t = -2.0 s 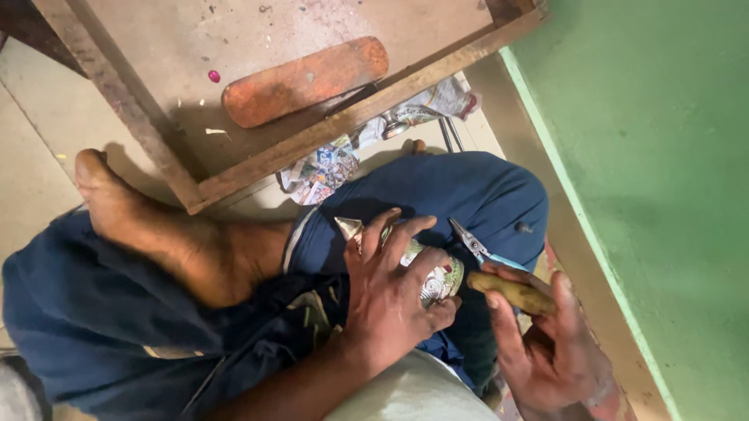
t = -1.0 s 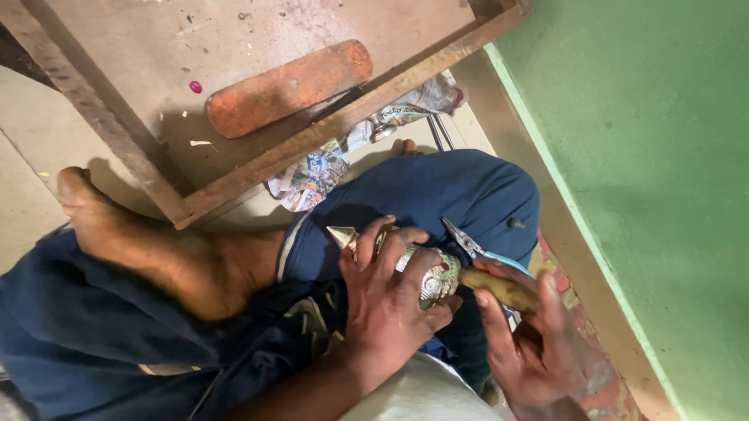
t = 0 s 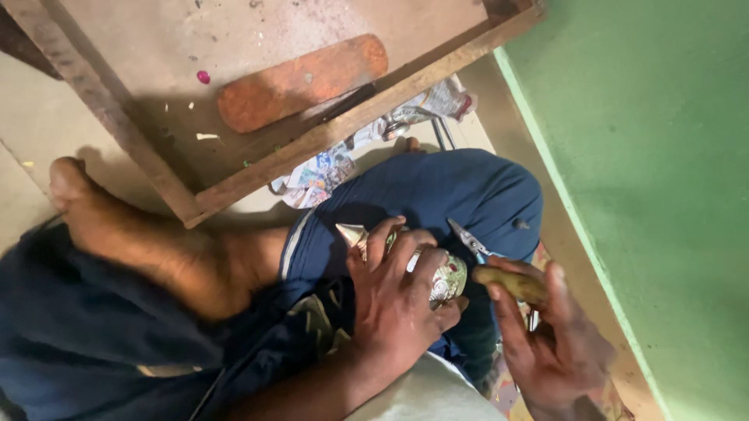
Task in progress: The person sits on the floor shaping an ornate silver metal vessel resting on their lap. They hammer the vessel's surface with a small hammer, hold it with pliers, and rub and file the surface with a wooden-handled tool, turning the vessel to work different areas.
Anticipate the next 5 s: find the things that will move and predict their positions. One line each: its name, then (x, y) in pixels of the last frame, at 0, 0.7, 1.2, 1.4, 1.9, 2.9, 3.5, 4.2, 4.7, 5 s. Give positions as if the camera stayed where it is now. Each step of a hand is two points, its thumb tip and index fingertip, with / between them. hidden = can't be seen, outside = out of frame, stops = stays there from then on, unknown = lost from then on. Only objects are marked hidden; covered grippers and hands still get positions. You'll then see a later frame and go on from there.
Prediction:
ornate silver crown-shaped vessel: (414, 264) (414, 263) (412, 264) (411, 267) (404, 267) (404, 268) (387, 272) stops
yellowish wooden stick tool: (513, 283) (508, 287) (524, 281) (503, 269) (489, 267) (479, 248) (469, 272) (450, 283) (464, 282) (478, 277)
left hand: (456, 307)/(444, 256) (450, 307)/(439, 253) (454, 306)/(442, 259) (453, 306)/(443, 266) (446, 308)/(439, 266) (433, 311)/(425, 268) (412, 327)/(403, 297) (408, 328)/(406, 297) (417, 330)/(400, 308) (409, 313)/(403, 301)
right hand: (502, 287)/(556, 262) (496, 296)/(548, 277) (513, 287)/(576, 251) (497, 278)/(548, 235) (481, 276)/(524, 227) (475, 262)/(511, 204) (461, 281)/(456, 261) (438, 308)/(427, 290) (457, 301)/(457, 250) (470, 293)/(501, 232)

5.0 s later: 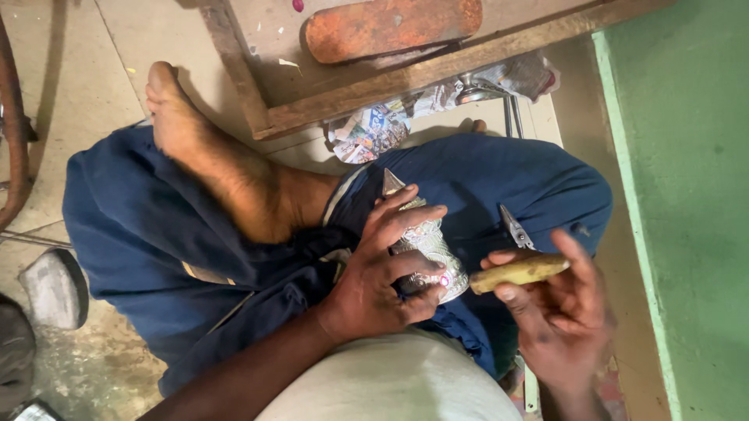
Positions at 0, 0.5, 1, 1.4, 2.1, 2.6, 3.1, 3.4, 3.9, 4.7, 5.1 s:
ornate silver crown-shaped vessel: (424, 246) (421, 245) (421, 246) (420, 240) (435, 289) (450, 300) (459, 312) (459, 305) (471, 304) stops
yellowish wooden stick tool: (518, 272) (506, 285) (532, 267) (514, 273) (500, 303) (521, 298) (523, 331) (526, 342) (563, 290) (555, 300) (595, 326)
left hand: (436, 290)/(434, 275) (435, 293)/(432, 278) (431, 296)/(432, 276) (436, 293)/(438, 252) (434, 294)/(444, 251) (446, 364)/(463, 298) (469, 416)/(484, 355) (450, 404)/(482, 341) (453, 307)/(479, 275) (465, 320)/(488, 286) (463, 321)/(490, 291)
right hand: (506, 287)/(556, 231) (498, 299)/(548, 260) (524, 275)/(591, 232) (508, 279)/(519, 247) (494, 317)/(499, 292) (502, 328)/(490, 303) (493, 352)/(498, 322) (501, 365)/(482, 345) (551, 304)/(618, 257) (550, 328)/(627, 292) (561, 314)/(597, 286)

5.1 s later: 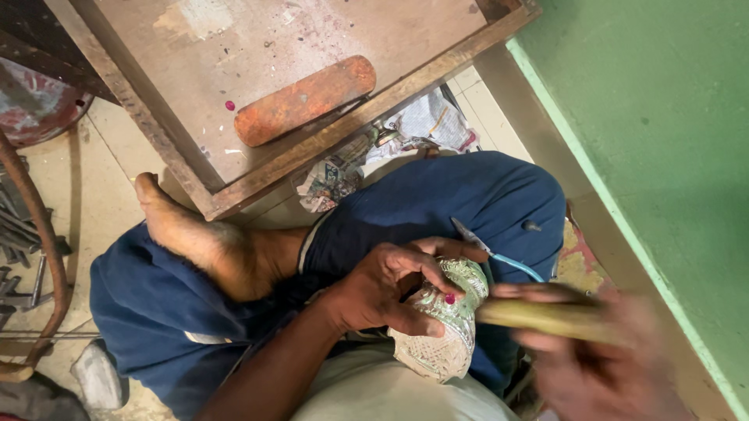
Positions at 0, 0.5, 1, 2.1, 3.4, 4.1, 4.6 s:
ornate silver crown-shaped vessel: (440, 317) (439, 316) (440, 316) (457, 297) (444, 318) stops
yellowish wooden stick tool: (548, 319) (526, 304) (540, 307) (534, 320) (569, 344) (555, 351) (618, 378)
left hand: (432, 338)/(452, 304) (437, 338)/(455, 300) (440, 342)/(458, 304) (486, 384)/(477, 334) (452, 371)/(439, 318) (460, 381)/(443, 332) (460, 379)/(440, 322)
right hand: (520, 314)/(537, 281) (521, 343)/(564, 294) (541, 337)/(602, 290) (494, 361)/(496, 334) (562, 368)/(654, 305) (546, 380)/(634, 333) (575, 353)/(553, 321)

